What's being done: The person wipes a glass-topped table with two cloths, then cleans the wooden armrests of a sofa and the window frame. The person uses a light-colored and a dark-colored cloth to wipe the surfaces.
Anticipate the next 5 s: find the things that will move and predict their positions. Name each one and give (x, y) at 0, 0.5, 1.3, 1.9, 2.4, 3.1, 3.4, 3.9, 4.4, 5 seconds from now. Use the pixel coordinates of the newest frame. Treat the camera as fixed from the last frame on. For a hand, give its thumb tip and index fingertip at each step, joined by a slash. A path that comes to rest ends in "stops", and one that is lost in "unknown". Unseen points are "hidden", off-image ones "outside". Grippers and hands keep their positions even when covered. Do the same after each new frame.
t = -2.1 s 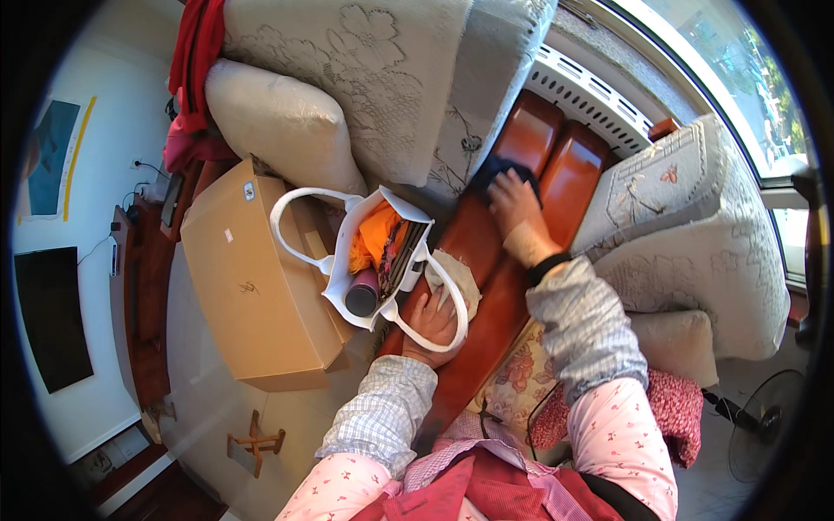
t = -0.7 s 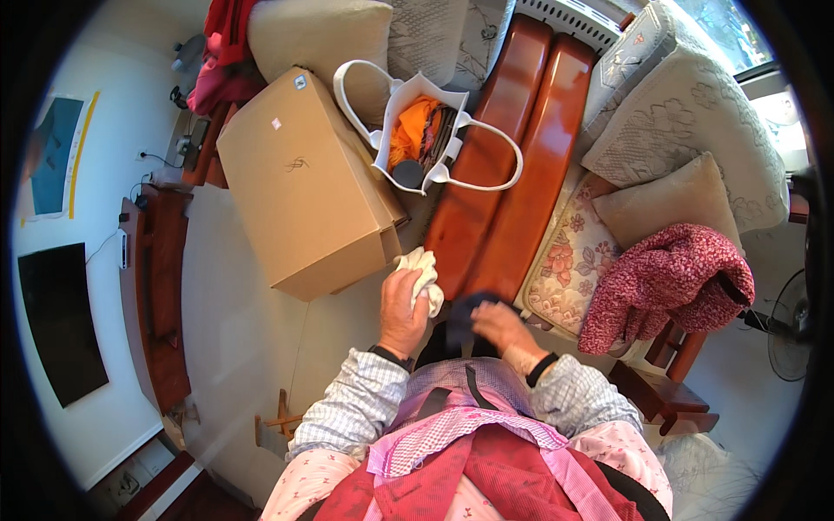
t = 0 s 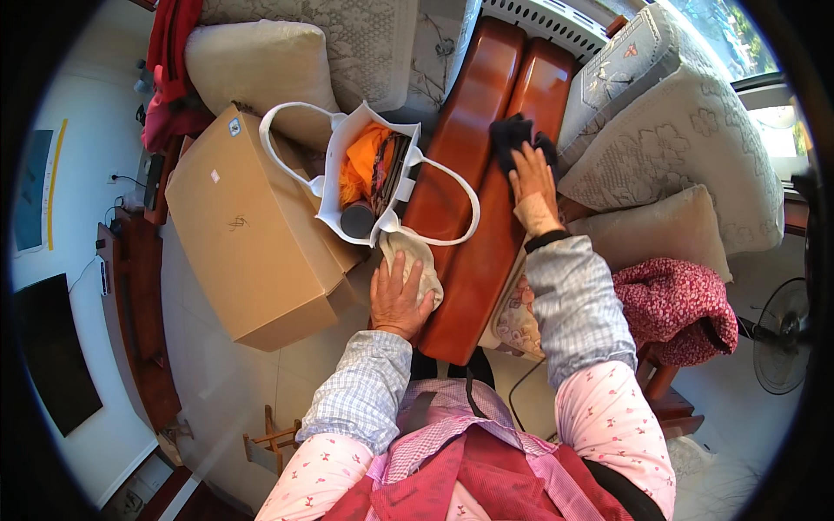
cream cloth: (412, 260) (414, 267) (414, 274) (413, 273) (415, 259) (393, 274) (412, 257) (409, 270) (409, 273) (401, 256)
dark navy cloth: (520, 141) (502, 98) (457, 170) (509, 32) (465, 123) (458, 283) (504, 195) (521, 129) (539, 57) (444, 300)
left hand: (430, 294)/(420, 263) (430, 300)/(421, 269) (430, 304)/(420, 273) (430, 307)/(420, 276) (428, 291)/(421, 265) (403, 302)/(392, 276) (427, 286)/(413, 255) (424, 296)/(413, 267) (424, 299)/(414, 269) (406, 281)/(404, 256)
right hand: (515, 176)/(515, 154) (524, 122)/(518, 96) (463, 213)/(451, 178) (503, 49)/(498, 30) (470, 158)/(458, 133) (470, 314)/(466, 291) (499, 231)/(499, 206) (518, 166)/(518, 139) (532, 83)/(533, 63) (459, 338)/(441, 316)

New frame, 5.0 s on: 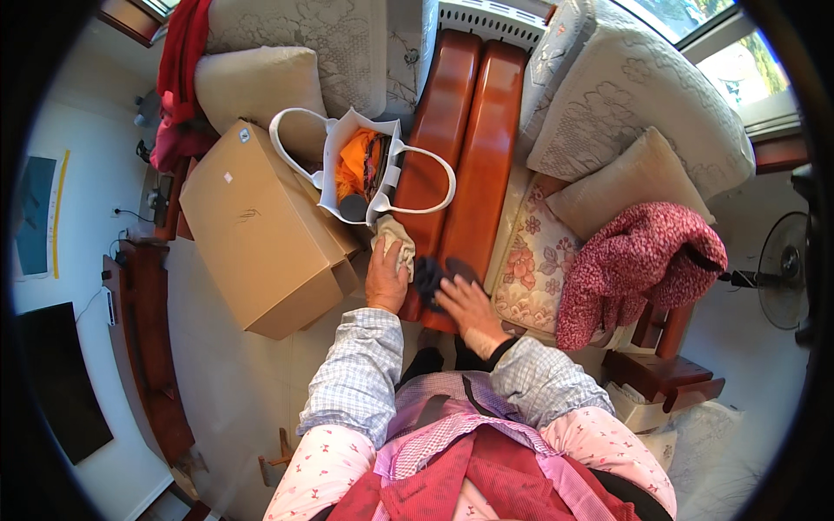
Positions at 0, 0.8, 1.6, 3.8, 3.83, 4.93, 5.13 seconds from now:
cream cloth: (396, 242) (375, 350) (544, 345) (657, 355) (657, 355) (707, 305) (725, 287)
dark navy cloth: (439, 277) (576, 373) (678, 351) (689, 184) (688, 179) (730, 271) (740, 259)
left hand: (403, 266)/(398, 242) (378, 354)/(367, 334) (555, 342)/(544, 327) (661, 350)/(650, 351) (661, 350)/(649, 351) (709, 289)/(701, 280) (726, 264)/(716, 253)
right hand: (458, 312)/(438, 292) (585, 395)/(583, 379) (680, 357)/(687, 342) (688, 207)/(685, 193) (687, 201)/(684, 186) (733, 274)/(727, 262) (747, 268)/(736, 253)

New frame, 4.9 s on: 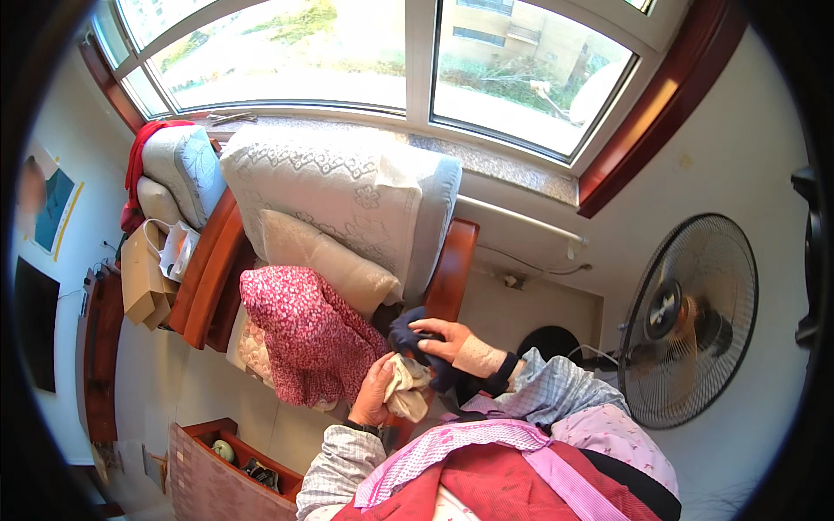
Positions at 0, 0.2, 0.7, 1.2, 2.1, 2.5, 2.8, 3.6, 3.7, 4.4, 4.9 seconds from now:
cream cloth: (407, 387) (421, 365) (473, 278) (479, 188) (460, 14) (587, 74) (445, 17) (495, 50) (498, 57) (470, 27) (469, 24)
dark navy cloth: (420, 341) (385, 316) (486, 229) (567, 129) (691, 93) (697, 101) (698, 104) (696, 102) (696, 98) (699, 105) (702, 110)
left hand: (388, 364)/(397, 356) (402, 330)/(407, 321) (454, 247)/(468, 246) (455, 172)/(475, 168) (484, 16)/(458, 7) (581, 79)/(580, 66) (477, 19)/(468, 18) (532, 62)/(504, 43) (531, 65)/(517, 50) (506, 41)/(484, 25) (499, 35)/(486, 29)
right hand: (423, 346)/(412, 329) (414, 331)/(395, 312) (491, 230)/(467, 213) (580, 126)/(574, 106) (703, 86)/(713, 82) (702, 92)/(720, 93) (703, 93)/(719, 94) (696, 90)/(719, 93) (692, 89)/(717, 89) (697, 95)/(721, 96) (703, 99)/(725, 101)

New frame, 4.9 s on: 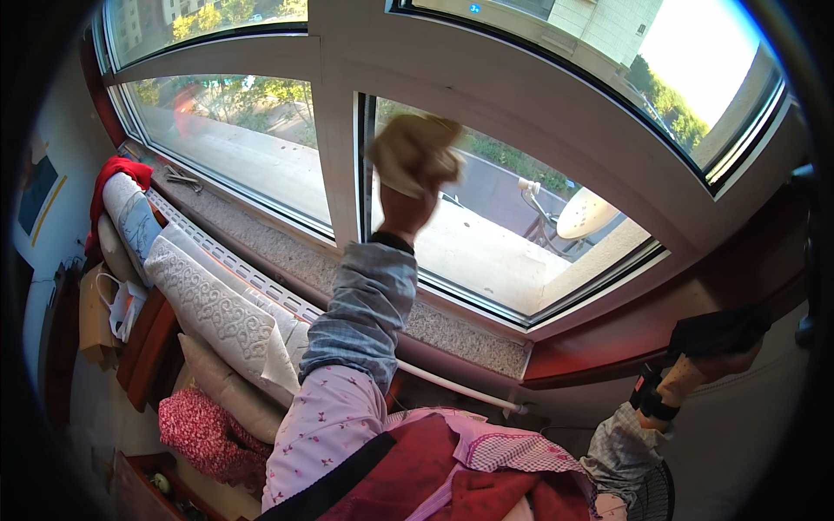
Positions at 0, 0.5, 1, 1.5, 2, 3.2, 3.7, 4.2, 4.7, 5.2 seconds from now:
cream cloth: (416, 147) (379, 141) (587, 237) (516, 194) (604, 264) (627, 256) (453, 161) (381, 259) (434, 130) (423, 151)
left hand: (457, 170)/(442, 156) (424, 158)/(408, 139) (599, 255)/(605, 231) (538, 218)/(537, 207) (580, 261)/(596, 243) (604, 267)/(621, 243) (487, 180)/(460, 146) (379, 247)/(379, 246) (484, 182)/(443, 152) (465, 181)/(431, 155)
right hand: (728, 317)/(755, 328) (728, 326)/(755, 333) (725, 322)/(756, 328) (727, 327)/(754, 328) (728, 322)/(755, 324) (722, 317)/(754, 332) (724, 327)/(756, 328) (726, 358)/(754, 337) (723, 326)/(760, 339) (726, 334)/(755, 335)

